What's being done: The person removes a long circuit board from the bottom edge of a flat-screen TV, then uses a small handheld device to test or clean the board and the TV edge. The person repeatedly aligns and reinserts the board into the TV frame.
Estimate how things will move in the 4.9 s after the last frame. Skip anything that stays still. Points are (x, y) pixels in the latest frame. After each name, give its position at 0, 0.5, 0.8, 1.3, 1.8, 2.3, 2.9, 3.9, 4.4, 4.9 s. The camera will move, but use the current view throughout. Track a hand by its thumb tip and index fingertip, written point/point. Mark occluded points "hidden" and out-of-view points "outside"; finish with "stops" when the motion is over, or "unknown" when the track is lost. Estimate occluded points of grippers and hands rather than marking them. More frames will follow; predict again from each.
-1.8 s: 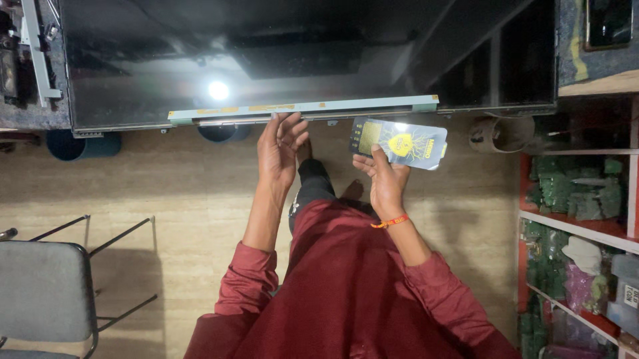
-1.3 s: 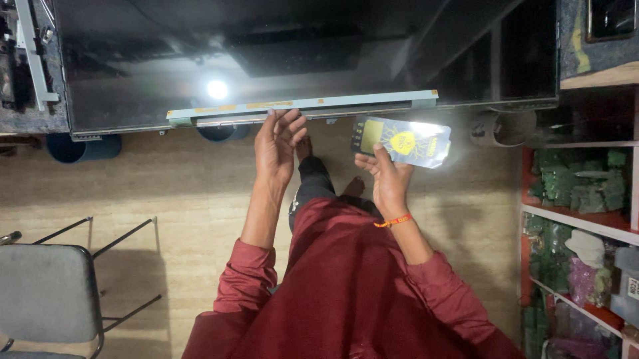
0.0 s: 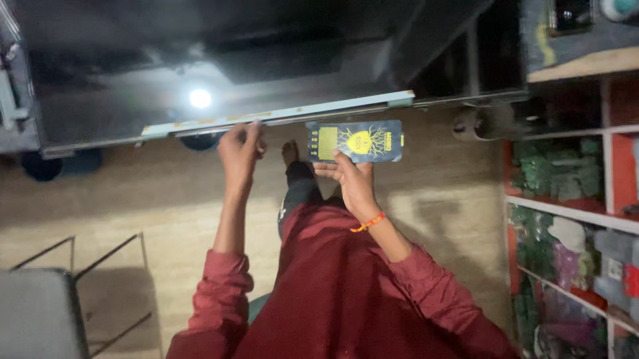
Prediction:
black and yellow ESD screen protector card: (355, 142) (477, 130) (476, 120) (474, 125) (464, 136) (462, 139) (456, 141) (470, 130) (474, 127) (485, 125)
left hand: (255, 122)/(260, 136) (290, 137)/(291, 150) (314, 144)/(313, 154) (338, 141)/(338, 148) (371, 117)/(375, 115) (370, 119)/(375, 120) (369, 119)/(374, 119) (368, 116)/(372, 118) (365, 116)/(369, 116) (358, 120)/(362, 120)
right hand: (339, 151)/(338, 144) (451, 134)/(440, 137) (452, 127)/(442, 127) (445, 125)/(442, 125) (431, 123)/(432, 122) (431, 124)/(432, 124) (427, 121)/(427, 122) (440, 117)/(430, 117) (443, 113)/(434, 113) (455, 114)/(445, 113)

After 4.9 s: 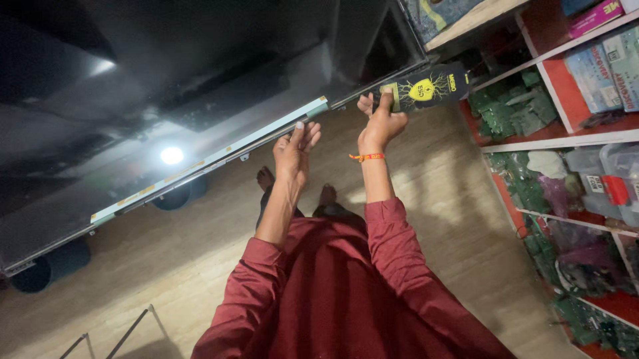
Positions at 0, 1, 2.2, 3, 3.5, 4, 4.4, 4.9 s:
black and yellow ESD screen protector card: (420, 90) (445, 77) (413, 95) (378, 103) (367, 97) (359, 101) (350, 101) (342, 106)
left hand: (299, 124)/(305, 122) (298, 126)/(303, 126) (303, 126)/(308, 124) (249, 151)/(249, 152) (229, 146)/(230, 142) (231, 144)/(233, 141) (230, 143)/(231, 139) (229, 145)/(231, 144)
right hand: (388, 88)/(381, 90) (414, 77)/(408, 86) (385, 90)/(386, 98) (343, 98)/(350, 100) (335, 95)/(339, 97) (325, 97)/(330, 99) (316, 100)/(320, 102) (312, 108)/(308, 118)

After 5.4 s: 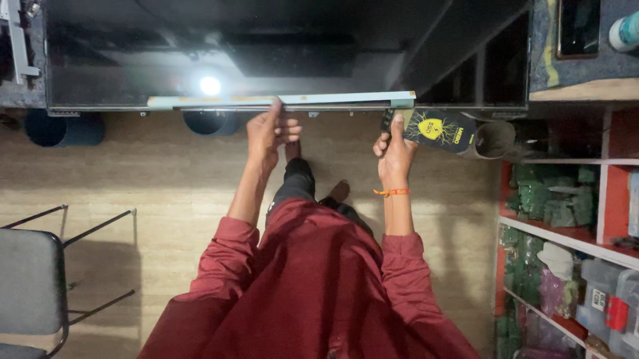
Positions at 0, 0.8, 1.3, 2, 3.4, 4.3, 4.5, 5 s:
black and yellow ESD screen protector card: (429, 129) (386, 125) (341, 127) (282, 126) (215, 130) (156, 134) (146, 133) (146, 129)
left hand: (277, 100)/(287, 115) (269, 99)/(278, 116) (244, 103)/(252, 124) (159, 139)/(182, 147) (83, 130)/(90, 123) (75, 115)/(100, 112) (77, 115)/(100, 112) (106, 129)/(124, 132)
right hand: (398, 115)/(393, 121) (352, 119)/(347, 126) (307, 121)/(305, 129) (248, 122)/(247, 128) (181, 129)/(187, 137) (124, 135)/(132, 141) (115, 134)/(121, 140) (118, 128)/(117, 140)

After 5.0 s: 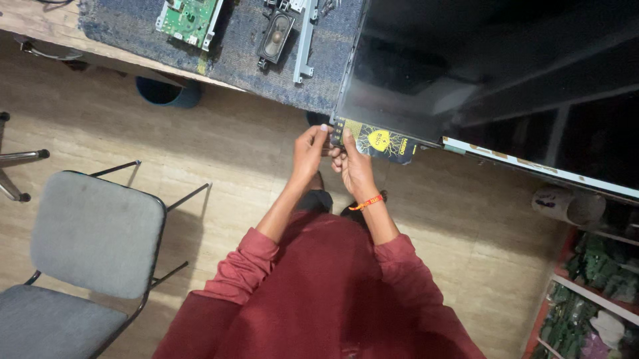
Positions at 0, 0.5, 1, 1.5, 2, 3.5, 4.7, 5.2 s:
black and yellow ESD screen protector card: (376, 140) (370, 143) (321, 143) (324, 138) (330, 103) outside outside outside
left hand: (323, 126)/(332, 131) (328, 121)/(326, 125) (321, 95)/(316, 102) (334, 101)/(331, 100) (343, 62)/(338, 63) outside outside outside
right hand: (349, 131)/(334, 140) (348, 130)/(332, 135) (370, 174)/(356, 169) (345, 168)/(341, 166) (416, 82)/(417, 78) (406, 66)/(419, 42) (400, 68)/(412, 46) (395, 68)/(408, 44)

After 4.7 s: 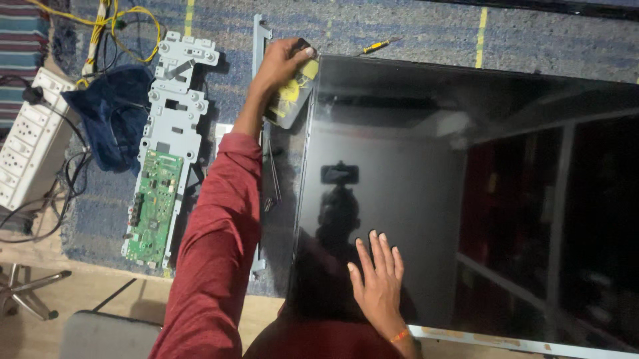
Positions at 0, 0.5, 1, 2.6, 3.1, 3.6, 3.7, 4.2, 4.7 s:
black and yellow ESD screen protector card: (293, 90) (293, 46) (303, 38) (406, 62) (495, 83) (504, 75) (506, 73) (515, 64) (482, 36)
left hand: (310, 52)/(308, 55) (319, 52)/(323, 42) (335, 12)/outside (287, 144)/(287, 159) (289, 148)/(287, 163) (293, 126)/(285, 130) (297, 124)/(289, 119) (506, 307)/(510, 270) (533, 305)/(517, 269)
right hand: (351, 265)/(359, 241) (346, 263)/(355, 238) (345, 251)/(352, 230) (431, 79)/(432, 77) (515, 102)/(511, 96) (579, 100)/(590, 98) (588, 132)/(595, 117) (581, 159)/(584, 144) (513, 47)/(512, 35)

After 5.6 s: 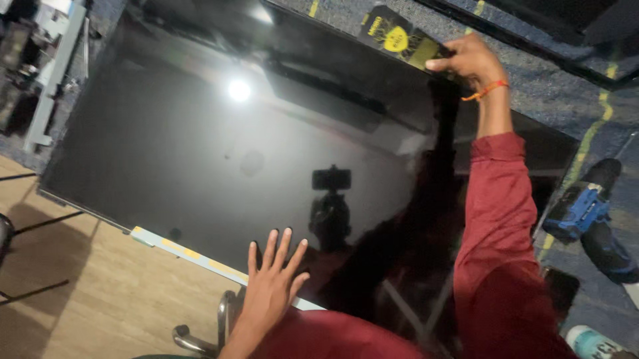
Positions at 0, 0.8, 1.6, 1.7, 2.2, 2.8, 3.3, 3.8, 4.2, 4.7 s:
black and yellow ESD screen protector card: (402, 42) (459, 58) (493, 76) (500, 83) (526, 97) (527, 85) (523, 64) stops
blue and black cordless drill: (586, 212) (586, 212) (586, 212) (586, 212) (586, 212) (586, 212) (586, 212) (586, 212) (633, 222) outside
left hand: (307, 274)/(303, 240) (303, 274)/(297, 241) (277, 252)/(264, 229) (275, 251)/(263, 229) (267, 248)/(255, 227) (332, 255)/(327, 233) (360, 278)/(360, 258) (436, 341)/(437, 322) (509, 346)/(505, 328) (524, 332)/(520, 315)
right hand: (430, 68)/(435, 62) (482, 88)/(485, 80) (515, 106)/(527, 101) (520, 109)/(526, 99) (540, 122)/(547, 115) (574, 120)/(592, 102) (532, 250)/(537, 240) (576, 248)/(582, 239) (582, 219)/(638, 179) (627, 230)/outside

